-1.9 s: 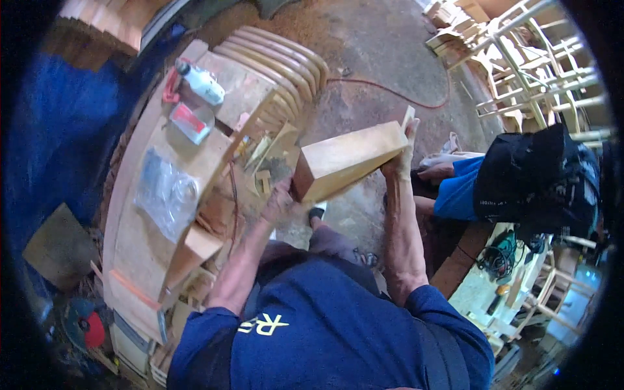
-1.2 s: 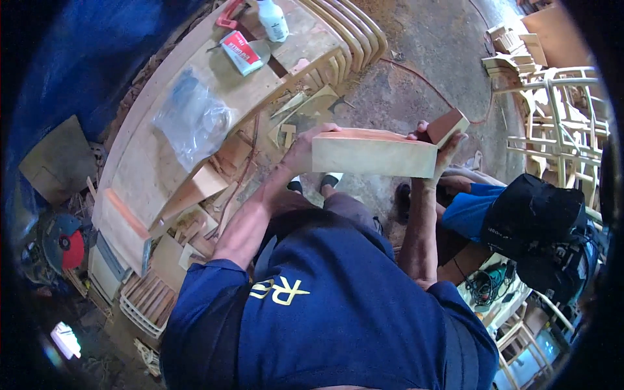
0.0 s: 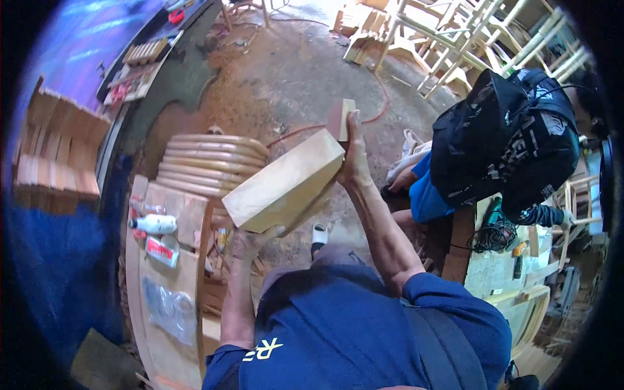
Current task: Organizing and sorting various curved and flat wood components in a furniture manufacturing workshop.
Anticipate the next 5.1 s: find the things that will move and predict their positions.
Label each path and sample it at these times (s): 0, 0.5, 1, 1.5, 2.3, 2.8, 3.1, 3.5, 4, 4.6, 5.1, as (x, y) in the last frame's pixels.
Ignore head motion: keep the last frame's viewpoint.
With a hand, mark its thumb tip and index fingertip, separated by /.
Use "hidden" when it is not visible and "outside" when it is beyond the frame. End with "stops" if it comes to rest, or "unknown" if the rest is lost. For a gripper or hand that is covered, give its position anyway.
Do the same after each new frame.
large curved wooden block: (286, 183) (283, 139) (278, 130) (291, 89) (310, 29) (322, 1) outside outside outside (347, 7) (378, 25)
small wooden block: (340, 119) (389, 160) (380, 206) (387, 144) (316, 5) outside outside outside outside (330, 28) (301, 67)
left hand: (279, 228)/(263, 204) (280, 152)/(265, 134) (277, 148)/(266, 137) (288, 98)/(278, 90) (308, 34)/(309, 26) (315, 4)/outside outside outside outside (335, 1)/(347, 1) (366, 17)/(381, 18)
right hand: (359, 112)/(328, 116) (384, 163)/(384, 170) (412, 213)/(415, 221) (382, 154)/(386, 159) (320, 15)/(319, 15) outside outside outside (353, 6)/(359, 11) (292, 37)/(289, 41) (298, 74)/(294, 78)

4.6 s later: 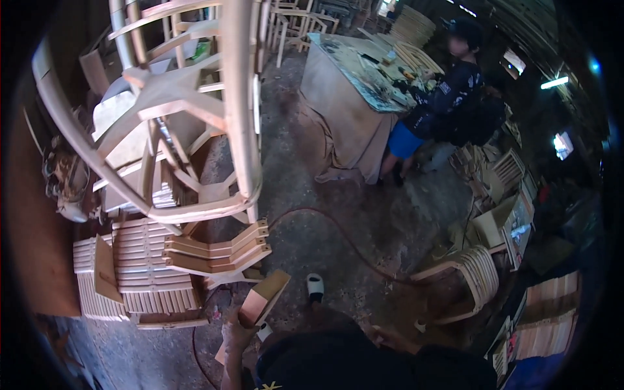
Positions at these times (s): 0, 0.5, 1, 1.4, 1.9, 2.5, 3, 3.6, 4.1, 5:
large curved wooden block: (263, 298) (309, 222) (313, 158) (315, 106) (318, 41) (328, 26) (322, 44) stops
small wooden block: (333, 294) (398, 284) (379, 224) (367, 127) (353, 68) (345, 64) stops
orange cordless drill: hidden (408, 74) (408, 74) (408, 74) (408, 74) (408, 74) (408, 74) (410, 74) (406, 76) (393, 43)
left hand: (257, 326)/(241, 306) (297, 252)/(282, 227) (305, 180)/(291, 165) (310, 121)/(298, 114) (310, 52)/(299, 49) (321, 29)/(319, 27) (314, 41)/(311, 45) (307, 43)/(302, 47) (308, 43)/(300, 47) (314, 45)/(305, 50)
right hand: (378, 322)/(374, 325) (393, 286)/(393, 290) (375, 233)/(377, 234) (366, 139)/(366, 142) (349, 78)/(351, 81) (342, 71)/(350, 74) (377, 78)/(384, 79) (404, 87)/(411, 84) (403, 86)/(412, 88) (389, 60)/(397, 60)

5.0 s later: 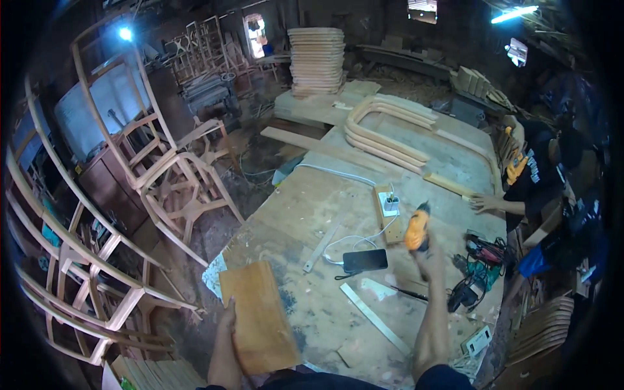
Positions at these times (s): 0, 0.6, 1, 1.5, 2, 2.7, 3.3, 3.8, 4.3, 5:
large curved wooden block: (258, 317) (271, 313) (264, 314) stops
orange cordless drill: (418, 230) (329, 368) (345, 365) (352, 359) stops
dark-framed glasses: hidden hidden hidden hidden hidden hidden hidden hidden (58, 92) (167, 304)
left hand: (236, 296)/(228, 301) (253, 309)/(238, 295) (186, 274)/(175, 254) (81, 327)/(70, 313) unknown
right hand: (410, 251)/(422, 234) (341, 371)/(361, 358) (361, 369)/(378, 357) (373, 355)/(384, 341) (374, 356)/(382, 334) unknown

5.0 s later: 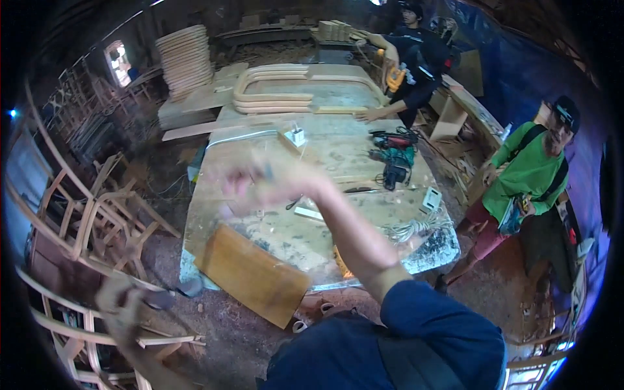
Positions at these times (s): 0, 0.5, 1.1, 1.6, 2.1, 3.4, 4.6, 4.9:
large curved wooden block: (253, 275) (253, 275) (253, 275) (253, 275) (253, 275) (253, 275) (240, 280) (235, 273)
orange cordless drill: (342, 261) (342, 261) (342, 261) (342, 261) (342, 261) (342, 261) (350, 254) (324, 255)
dark-framed glasses: (174, 293) (290, 303) (298, 303) (293, 284) (300, 253) (355, 151) hidden hidden
left hand: (135, 293)/(130, 290) (261, 301)/(259, 297) (270, 303)/(267, 298) (257, 305)/(246, 288) (275, 282)/(251, 254) (205, 324)/(179, 314) (243, 298)/(236, 296) (230, 287)/(226, 276)
right hand: (230, 221)/(220, 191) (321, 280)/(318, 280) (322, 282)/(321, 282) (306, 256)/(303, 257) (309, 222)/(309, 223) (442, 167)/(437, 137) (358, 271)/(361, 250) (331, 269)/(339, 254)

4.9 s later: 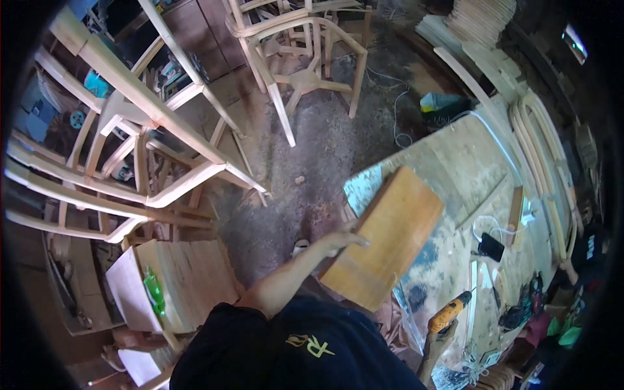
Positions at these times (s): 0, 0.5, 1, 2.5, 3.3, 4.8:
large curved wooden block: (384, 237) (370, 210) (326, 96) (359, 5) outside outside
orange cordless drill: (448, 314) (417, 273) (410, 198) (432, 25) (424, 52) (412, 6)
left hand: (368, 243)/(370, 223) (356, 213)/(360, 192) (309, 110)/(311, 94) (353, 10)/(345, 11) outside outside
right hand: (434, 322)/(447, 318) (395, 284)/(407, 282) (391, 208)/(401, 199) (429, 36)/(434, 37) (421, 56)/(424, 57) (402, 7)/(404, 9)

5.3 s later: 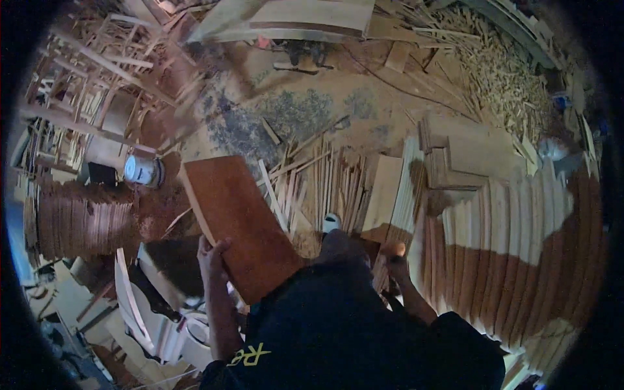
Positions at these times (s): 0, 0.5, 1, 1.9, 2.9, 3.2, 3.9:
large curved wooden block: (241, 226) (264, 118) (302, 59) (374, 14) outside outside outside
orange cordless drill: (394, 251) (417, 176) (445, 123) (435, 19) outside outside outside
left hand: (225, 243)/(216, 230) (243, 125)/(236, 118) (286, 56)/(276, 58) (373, 8)/(361, 15) outside/(350, 1) outside (340, 77)/(333, 92)
right hand: (385, 261)/(388, 262) (405, 192)/(407, 185) (435, 127)/(432, 134) (435, 26)/(436, 25) outside outside outside

